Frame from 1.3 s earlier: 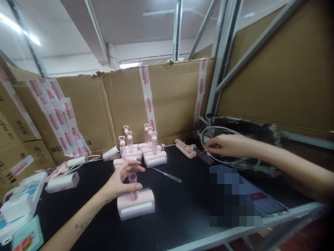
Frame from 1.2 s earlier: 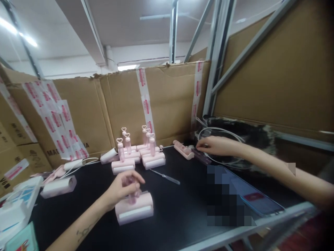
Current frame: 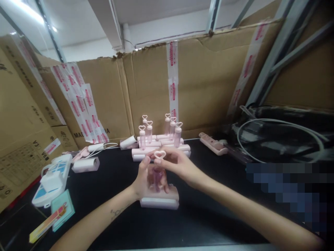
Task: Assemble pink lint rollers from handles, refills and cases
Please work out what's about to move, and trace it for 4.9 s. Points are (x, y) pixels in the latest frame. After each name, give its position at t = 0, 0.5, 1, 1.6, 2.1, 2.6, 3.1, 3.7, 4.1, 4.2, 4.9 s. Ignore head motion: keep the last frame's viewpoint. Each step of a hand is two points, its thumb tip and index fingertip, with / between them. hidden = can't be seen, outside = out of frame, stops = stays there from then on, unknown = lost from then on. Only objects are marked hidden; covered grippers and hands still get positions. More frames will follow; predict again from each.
pink lint roller with clear case: (160, 197) (157, 199) (157, 198) (160, 201) (156, 183) (145, 161) stops
pink heart-shaped handle cap: (160, 156) (156, 166) (155, 162) (157, 168) (155, 157) (144, 137) stops
translucent purple case: (86, 166) (86, 166) (86, 166) (86, 166) (86, 166) (86, 166) (114, 178) (167, 176) (175, 170) (166, 172) (141, 195)
white refill roll: (85, 163) (85, 163) (85, 163) (85, 163) (85, 163) (85, 163) (112, 178) (173, 188) (191, 188) (189, 188) (186, 177)
left hand: (148, 152)/(164, 181) (151, 157)/(168, 172) (159, 161)/(160, 169) (151, 161)/(163, 176) (146, 192)/(148, 175) (114, 170)/(115, 149) (106, 184)/(110, 167) (154, 189)/(172, 179) (162, 183)/(182, 182) (154, 182)/(170, 175) (142, 206)/(137, 175)
right hand: (156, 160)/(153, 157) (149, 169)/(142, 167) (151, 165)/(142, 165) (158, 170)/(148, 154) (194, 168)/(191, 166) (198, 173)/(195, 172) (202, 169)/(197, 162) (175, 162)/(162, 171) (177, 166)/(172, 174) (175, 169)/(171, 174) (177, 186)/(173, 168)

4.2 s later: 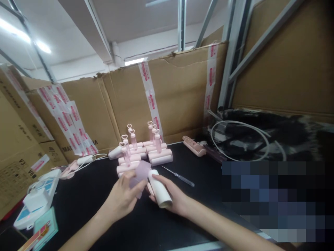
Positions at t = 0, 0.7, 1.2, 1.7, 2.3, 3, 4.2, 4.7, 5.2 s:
translucent purple case: (140, 177) (119, 201) (115, 199) stops
white refill roll: (160, 190) (153, 180) (160, 199) (158, 201) (151, 197) (119, 172) (70, 162) (62, 165) (90, 169)
translucent purple case: (115, 154) (115, 154) (115, 154) (115, 154) (115, 154) (115, 154) hidden hidden (187, 185)
white refill roll: (115, 152) (115, 152) (115, 152) (115, 152) (115, 152) (115, 152) hidden hidden (175, 178)
left hand: (132, 188)/(144, 179) (121, 213)/(116, 183) (166, 216)/(157, 185) (160, 203)/(144, 176) (161, 210)/(153, 181) (119, 172)/(117, 164) (78, 161)/(84, 155) (74, 162)/(79, 157) unknown
right hand: (152, 174)/(150, 179) (151, 190)/(150, 173) (168, 193)/(161, 176) (161, 186)/(155, 177) (164, 204)/(152, 191) (190, 145)/(185, 145) (94, 157)/(95, 153) unknown

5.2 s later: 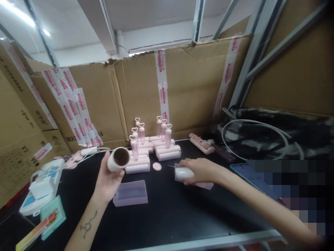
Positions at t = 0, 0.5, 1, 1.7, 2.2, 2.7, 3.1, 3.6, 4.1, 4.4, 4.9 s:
white refill roll: (109, 160) (133, 166) (136, 166) (151, 167) (150, 187) (149, 193) (139, 188) (137, 183) (148, 163) (159, 175) (159, 172)
round pink end cap: (157, 167) (154, 164) (150, 159) (162, 147) (147, 162) (147, 169) hidden hidden hidden hidden hidden
pink roller frame: (201, 144) (201, 144) (201, 144) (201, 144) (201, 144) (201, 144) (199, 143) (196, 141) (170, 172) (174, 176) (173, 175)
white refill roll: (185, 174) (194, 172) stops
right hand: (186, 181)/(181, 167) (156, 168)/(154, 165) (152, 167)/(149, 162) (149, 187)/(164, 146) (159, 212)/(145, 165) (160, 218)/(141, 180) (187, 138)/(185, 129) (189, 131)/(190, 129) (169, 146)/(162, 145) (174, 156)/(167, 151) (177, 159)/(169, 151)

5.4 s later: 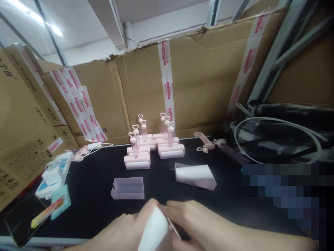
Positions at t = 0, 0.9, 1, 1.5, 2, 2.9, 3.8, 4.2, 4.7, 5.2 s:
translucent purple case: (128, 188) (128, 188) (128, 188) (136, 199) (151, 196) (161, 201) (158, 200) (156, 203) (154, 201) (153, 204)
white refill roll: (154, 230) (148, 196) (141, 188) (131, 193) (150, 193) (161, 202) (159, 201) (158, 204) (154, 201) (153, 204)
pink roller frame: (173, 230) (159, 185) (150, 179) (126, 184) (149, 187) (161, 192) (157, 191) (153, 197) (153, 192) (153, 195)
translucent pink handle tube: hidden hidden hidden hidden hidden hidden (154, 185) (155, 181) (156, 177) (152, 178)
left hand: outside/(160, 218) (154, 209)/(141, 160) (148, 208)/(130, 156) (127, 201)/(123, 174) (151, 203)/(148, 181) (148, 205)/(149, 181) (149, 206)/(146, 183) (149, 213)/(143, 192) (142, 209)/(139, 179) (169, 181)/(164, 156)
right hand: (173, 231)/(162, 228) (156, 192)/(151, 185) (149, 183)/(144, 176) (121, 186)/(120, 176) (146, 192)/(146, 182) (212, 145)/(214, 141) (162, 184)/(159, 186) (155, 186)/(154, 186) (179, 132)/(180, 135) (193, 145)/(193, 146)

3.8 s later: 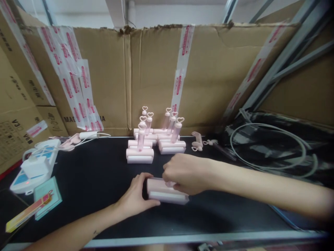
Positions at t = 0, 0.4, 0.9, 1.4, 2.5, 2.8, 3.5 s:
translucent purple case: (168, 197) (166, 201) (163, 198) (177, 206) (170, 202) (172, 207) (138, 180)
white refill roll: (168, 197) (167, 201) (162, 198) (177, 206) (170, 202) (172, 207) (138, 180)
pink roller frame: (165, 188) (162, 194) (162, 188) (176, 196) (173, 194) (174, 198) (138, 172)
translucent pink handle tube: (170, 183) (167, 178) (165, 173) (174, 177) (171, 179) (169, 181) (134, 160)
pink heart-shaped handle cap: (197, 148) (197, 148) (197, 148) (196, 143) (161, 156) (153, 156) (127, 145)
left hand: (158, 203)/(152, 179) (159, 211)/(151, 188) (150, 206)/(145, 175) (199, 182)/(183, 154) (171, 155)/(168, 180) (169, 158)/(167, 182) (146, 153)/(137, 162)
right hand: (178, 182)/(173, 184) (172, 185)/(167, 184) (196, 129)/(194, 132) (201, 143)/(199, 144) (166, 164)/(160, 171) (165, 166)/(159, 173) (220, 170)/(206, 156)

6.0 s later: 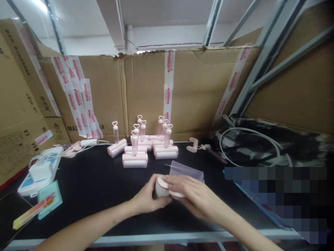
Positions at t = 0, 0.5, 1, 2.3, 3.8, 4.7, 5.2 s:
white refill roll: (162, 188) (157, 185) (150, 178) (141, 170) (147, 181) (149, 184) (150, 186)
round pink end cap: (163, 181) (153, 169) (143, 160) (131, 157) (146, 164) hidden hidden
round pink end cap: (177, 193) (186, 185) (158, 195) hidden hidden hidden hidden
pink roller frame: (193, 145) (193, 145) (193, 145) (187, 165) (160, 185) (163, 193) (162, 195)
left hand: (172, 205)/(167, 180) (151, 166)/(159, 170) (146, 158)/(152, 159) (134, 155)/(146, 163) (143, 159)/(157, 165) (145, 160)/(159, 179) (146, 162)/(168, 183)
right hand: (175, 195)/(164, 189) (183, 190)/(174, 182) (163, 197)/(156, 190) (189, 150)/(189, 156) (158, 171)/(153, 164) (163, 165)/(165, 167) (162, 168)/(164, 170)

